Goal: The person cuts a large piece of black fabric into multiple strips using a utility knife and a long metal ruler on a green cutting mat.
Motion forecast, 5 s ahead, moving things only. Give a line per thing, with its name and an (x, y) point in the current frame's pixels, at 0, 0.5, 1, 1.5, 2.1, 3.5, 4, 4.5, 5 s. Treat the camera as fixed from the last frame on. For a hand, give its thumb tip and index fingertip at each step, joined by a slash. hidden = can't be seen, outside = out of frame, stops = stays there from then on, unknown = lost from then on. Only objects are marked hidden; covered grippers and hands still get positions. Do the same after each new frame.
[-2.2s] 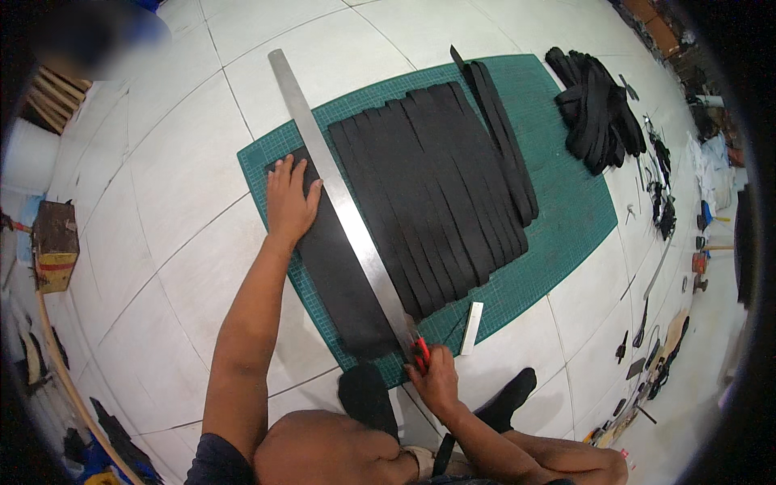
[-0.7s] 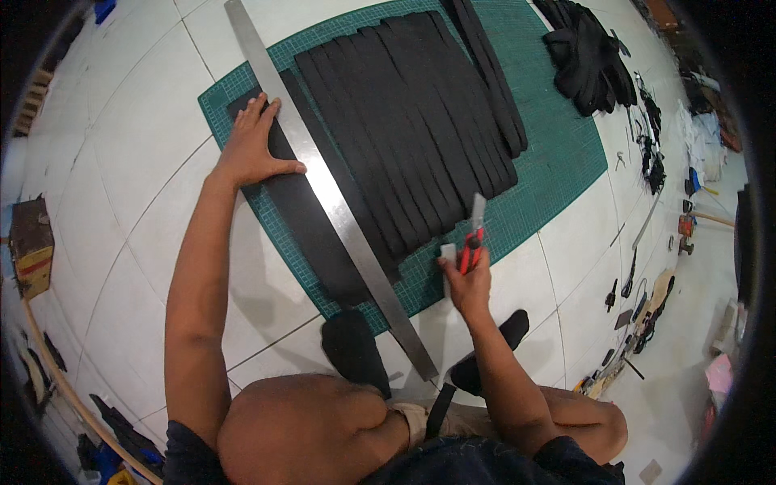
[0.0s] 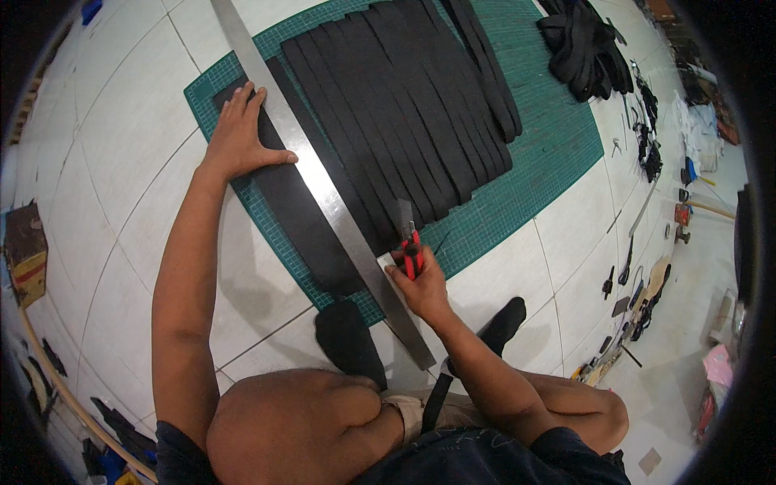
long metal ruler: (319, 184) (321, 184) (313, 161) (314, 158) (309, 161) (322, 188) (315, 193) (313, 179) (312, 170)
red utility knife: (411, 245) (413, 247) (395, 112) (296, 32) (286, 43) (442, 241) (403, 249) (466, 193) (283, 83)
small white rectangular spacer: (392, 274) (393, 272) (367, 172) (295, 85) (290, 88) (414, 273) (385, 271) (448, 235) (452, 238)
left hand: (292, 162)/(260, 89) (293, 150)/(261, 90) (272, 111)/(262, 92) (276, 111)/(266, 91) (273, 114)/(262, 92) (288, 124)/(259, 89) (284, 163)/(251, 90) (297, 174)/(263, 104) (305, 184)/(273, 104)
right hand: (389, 269)/(407, 257) (393, 270)/(411, 259) (357, 158)/(377, 139) (283, 70)/(307, 54) (279, 76)/(302, 59) (414, 263)/(431, 252) (388, 269)/(406, 261) (444, 209)/(459, 207) (283, 109)/(305, 104)

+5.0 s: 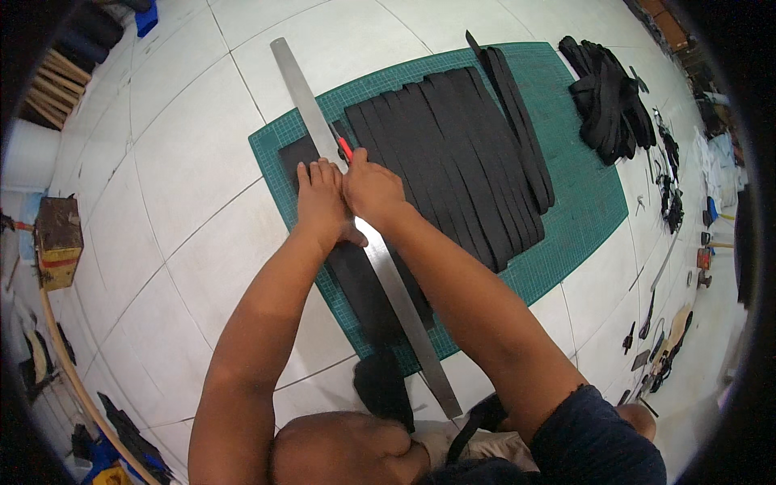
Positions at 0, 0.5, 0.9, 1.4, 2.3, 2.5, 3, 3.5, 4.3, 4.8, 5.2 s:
long metal ruler: (366, 230) (365, 230) (377, 244) (369, 226) (364, 224) (366, 222) (364, 220) (371, 237) (351, 233) (353, 229) (351, 221)
red utility knife: (344, 147) (346, 157) (440, 344) (381, 178) (352, 148) (342, 132) (335, 135) (437, 344) (472, 348) (441, 352) (420, 349)
left hand: (358, 243)/(333, 164) (360, 244)/(334, 163) (359, 243)/(330, 160) (362, 245)/(332, 162) (360, 246)/(329, 164) (363, 247)/(336, 163) (364, 247)/(339, 166) (359, 244)/(330, 162) (335, 131)/(326, 120) (319, 143)/(305, 124) (314, 178)/(309, 154)
right hand: (344, 172)/(363, 169) (353, 189)/(365, 178) (446, 368)/(454, 356) (389, 212)/(401, 205) (358, 181)/(373, 172) (341, 160)/(360, 151) (336, 163)/(354, 153) (445, 366)/(452, 359) (466, 367)/(470, 360) (425, 375)/(447, 356) (415, 366)/(430, 347)

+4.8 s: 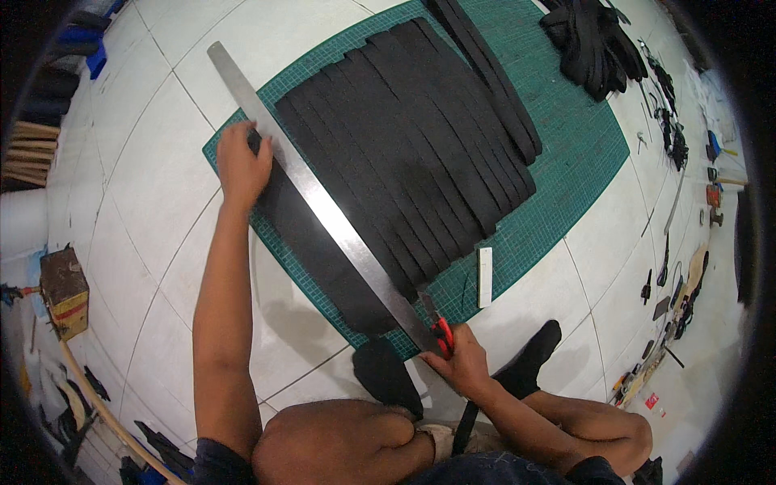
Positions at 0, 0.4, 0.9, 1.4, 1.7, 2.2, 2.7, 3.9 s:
long metal ruler: (327, 216) (328, 205) (322, 204) (345, 223) (346, 230) (347, 228) (346, 229) (349, 208)
red utility knife: (441, 330) (419, 329) (414, 337) (461, 301) (503, 249) (441, 291) (435, 291) (287, 93)
small white rectangular spacer: (485, 278) (485, 278) (485, 278) (485, 278) (485, 272) (415, 322) (413, 322) (289, 147)
left hand: (270, 137)/(253, 121) (274, 174)/(264, 150) (274, 181)/(265, 148) (279, 177)/(267, 150) (290, 168)/(265, 148) (295, 164)/(265, 144) (295, 166)/(264, 144) (278, 167)/(266, 150)
right hand: (426, 356)/(448, 333) (417, 348)/(429, 326) (412, 357)/(423, 335) (447, 315)/(464, 303) (483, 264)/(501, 266) (421, 315)/(439, 302) (416, 316)/(433, 303) (285, 134)/(305, 112)

